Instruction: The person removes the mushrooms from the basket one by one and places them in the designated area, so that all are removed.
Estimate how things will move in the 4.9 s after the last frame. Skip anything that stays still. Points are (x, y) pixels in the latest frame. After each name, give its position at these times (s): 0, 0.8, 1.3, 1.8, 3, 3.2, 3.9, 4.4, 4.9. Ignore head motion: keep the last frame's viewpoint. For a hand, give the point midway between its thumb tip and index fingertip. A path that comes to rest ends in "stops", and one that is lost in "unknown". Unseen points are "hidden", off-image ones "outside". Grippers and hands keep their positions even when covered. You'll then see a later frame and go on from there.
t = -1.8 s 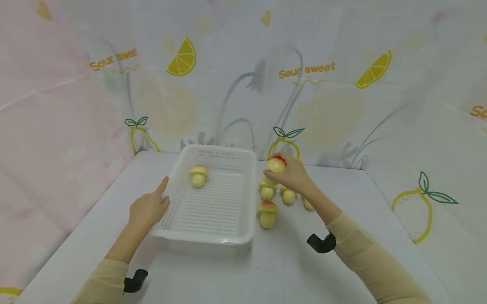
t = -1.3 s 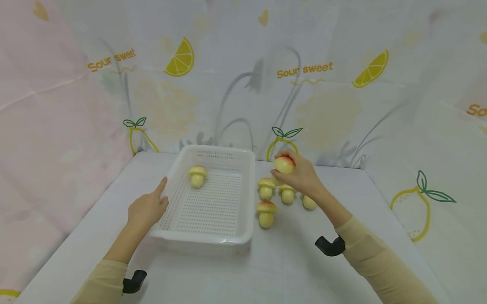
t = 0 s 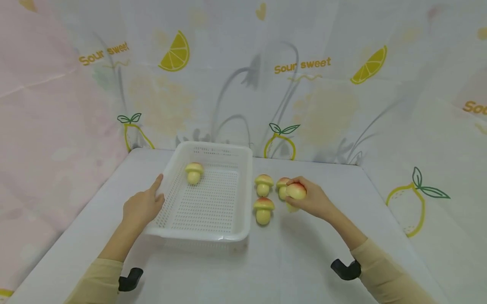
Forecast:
yellow toy mushroom with red-tipped cap: (295, 195) (288, 212) stops
right hand: (284, 193) (280, 208) (280, 209) (278, 210) (279, 208) (279, 208) (284, 199) (276, 195) (254, 183)

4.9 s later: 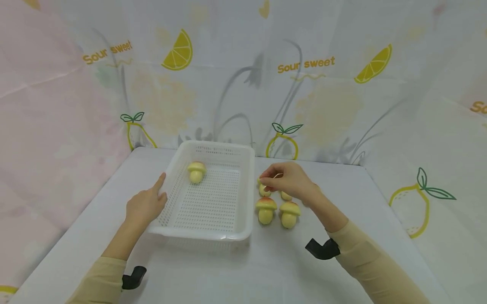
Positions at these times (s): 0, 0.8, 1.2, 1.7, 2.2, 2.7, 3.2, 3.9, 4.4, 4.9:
yellow toy mushroom with red-tipped cap: (196, 172) (196, 172) (196, 172) (196, 172) (196, 172) (195, 172) (199, 181) (197, 163) (194, 150) (200, 143)
right hand: (257, 182) (213, 154) (201, 143) (198, 153) (194, 161) (188, 165) (190, 179) (189, 162) (182, 148) (187, 141)

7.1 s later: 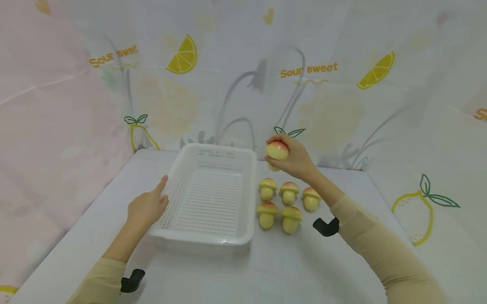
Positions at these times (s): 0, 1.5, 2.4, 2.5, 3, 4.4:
yellow toy mushroom with red-tipped cap: (276, 155) (326, 192) (319, 220) (318, 221) (316, 226) hidden
right hand: (264, 151) (312, 187) (308, 215) (308, 217) (307, 221) unknown

